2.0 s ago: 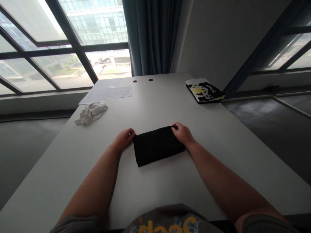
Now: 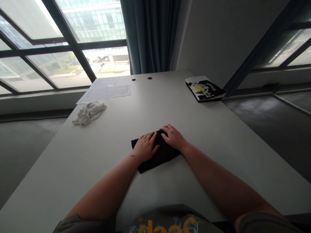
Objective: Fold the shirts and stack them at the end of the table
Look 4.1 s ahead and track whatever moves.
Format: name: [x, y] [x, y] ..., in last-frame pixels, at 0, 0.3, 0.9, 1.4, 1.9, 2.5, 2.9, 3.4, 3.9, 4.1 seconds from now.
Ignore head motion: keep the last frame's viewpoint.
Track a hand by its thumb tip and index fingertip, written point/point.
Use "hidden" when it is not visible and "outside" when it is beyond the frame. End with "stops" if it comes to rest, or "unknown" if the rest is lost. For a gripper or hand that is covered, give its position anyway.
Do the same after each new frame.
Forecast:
folded black shirt: [157, 150] [158, 151] [156, 152] [158, 152] [159, 150] [163, 151] [170, 144] [168, 144] [178, 133] [184, 119]
left hand: [158, 145]/[157, 133] [155, 146]/[156, 134] [141, 141]/[142, 136] [161, 131]/[158, 131] [159, 131]/[156, 132] [164, 132]/[160, 131] [171, 126]/[171, 127] [171, 127]/[170, 129] [160, 129]/[157, 134] [159, 133]/[157, 138]
right hand: [163, 134]/[159, 130] [164, 134]/[161, 128] [166, 133]/[165, 130] [168, 133]/[166, 130] [169, 131]/[167, 128] [174, 134]/[173, 126] [181, 130]/[181, 130] [181, 137]/[174, 133] [186, 121]/[177, 119] [189, 108]/[181, 106]

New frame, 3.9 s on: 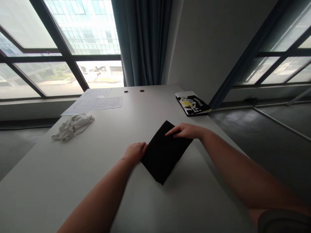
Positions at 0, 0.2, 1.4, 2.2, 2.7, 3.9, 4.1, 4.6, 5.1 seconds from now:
folded black shirt: [166, 151] [170, 138] [193, 102] stops
white T-shirt: [73, 127] [73, 127] [73, 127] [73, 127] [73, 127] [146, 131] [146, 134] [141, 145] [140, 150]
left hand: [148, 145]/[146, 151] [147, 150]/[145, 155] [147, 147]/[145, 151] [121, 139]/[123, 137] [77, 137]/[76, 134] [133, 143]/[133, 133] [133, 142]/[133, 134] [120, 135]/[123, 133] [138, 144]/[137, 137]
right hand: [174, 138]/[166, 135] [176, 125]/[168, 122] [196, 112]/[198, 107] [185, 126]/[186, 122] [170, 149]/[169, 141] [149, 153]/[146, 141] [150, 152]/[147, 148] [139, 180]/[135, 176] [148, 151]/[146, 142]

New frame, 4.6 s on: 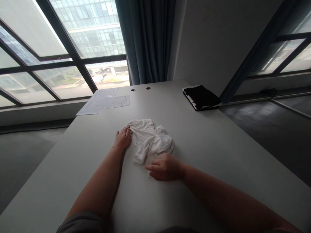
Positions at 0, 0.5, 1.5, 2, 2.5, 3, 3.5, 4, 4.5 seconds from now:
white T-shirt: [150, 140] [149, 145] [149, 148] [154, 144] [150, 144] [145, 148] [143, 146] [145, 145] [147, 145]
left hand: [129, 131]/[132, 130] [148, 139]/[147, 133] [148, 143]/[148, 143] [152, 152]/[153, 150] [107, 150]/[108, 151] [123, 150]/[124, 144] [106, 145]/[104, 142] [100, 146]/[101, 141] [120, 148]/[120, 152]
right hand: [152, 172]/[147, 168] [158, 146]/[156, 137] [161, 143]/[157, 143] [169, 136]/[170, 128] [175, 132]/[175, 128] [160, 138]/[155, 136] [161, 133]/[160, 127] [169, 128]/[168, 126] [181, 122]/[180, 120]

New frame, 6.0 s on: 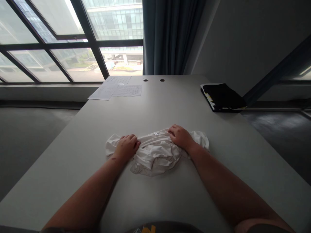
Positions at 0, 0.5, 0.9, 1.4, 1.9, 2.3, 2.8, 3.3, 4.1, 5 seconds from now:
white T-shirt: [155, 150] [155, 151] [156, 154] [156, 150] [155, 150] [154, 148] [153, 148] [153, 147] [153, 144] [155, 135]
left hand: [139, 142]/[137, 143] [135, 144]/[137, 143] [137, 151]/[138, 153] [138, 142]/[140, 133] [133, 135]/[130, 125] [130, 136]/[128, 131] [112, 133]/[112, 133] unknown
right hand: [171, 133]/[168, 133] [171, 131]/[171, 132] [176, 127]/[176, 127] [178, 125]/[175, 122] [167, 135]/[164, 130] [167, 135]/[164, 131] [169, 134]/[165, 130] [169, 134]/[165, 130] [170, 128]/[172, 120] [178, 108]/[177, 109]

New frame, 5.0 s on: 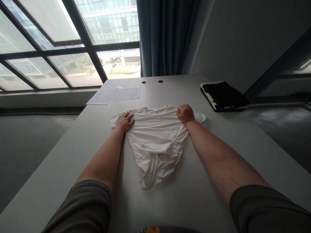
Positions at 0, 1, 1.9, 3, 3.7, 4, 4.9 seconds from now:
white T-shirt: [156, 138] [157, 139] [156, 160] [156, 154] [157, 155] [157, 158] [160, 169]
left hand: [134, 120]/[133, 114] [149, 178]/[154, 166] [130, 181]/[131, 186] [120, 192]/[125, 188] [113, 177]/[116, 170] [109, 182]/[109, 172] [140, 227]/[146, 215]
right hand: [179, 109]/[177, 110] [169, 177]/[163, 168] [206, 171]/[202, 175] [228, 174]/[220, 178] [193, 201]/[184, 193] [207, 198]/[205, 197] [201, 230]/[199, 222]

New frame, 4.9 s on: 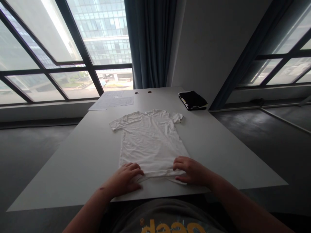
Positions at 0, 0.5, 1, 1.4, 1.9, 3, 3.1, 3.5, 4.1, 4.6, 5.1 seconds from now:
white T-shirt: [150, 143] [151, 142] [151, 143] [151, 143] [152, 147] [152, 142] [152, 141] [154, 140] [148, 140] [148, 138] [148, 135]
left hand: [138, 180]/[141, 173] [128, 182]/[129, 177] [117, 178]/[117, 180] [116, 179]/[114, 184] [122, 169]/[121, 172] [136, 120]/[134, 116] [136, 119]/[134, 116] [132, 118]/[129, 116] [119, 122]/[116, 120] [120, 128]/[120, 126] [122, 175]/[124, 169]
right hand: [176, 173]/[175, 171] [187, 177]/[181, 169] [196, 174]/[198, 174] [196, 170]/[201, 173] [192, 164]/[189, 163] [163, 119]/[165, 115] [163, 118]/[165, 114] [174, 114]/[175, 113] [175, 116]/[175, 116] [175, 121]/[174, 121] [182, 164]/[180, 158]

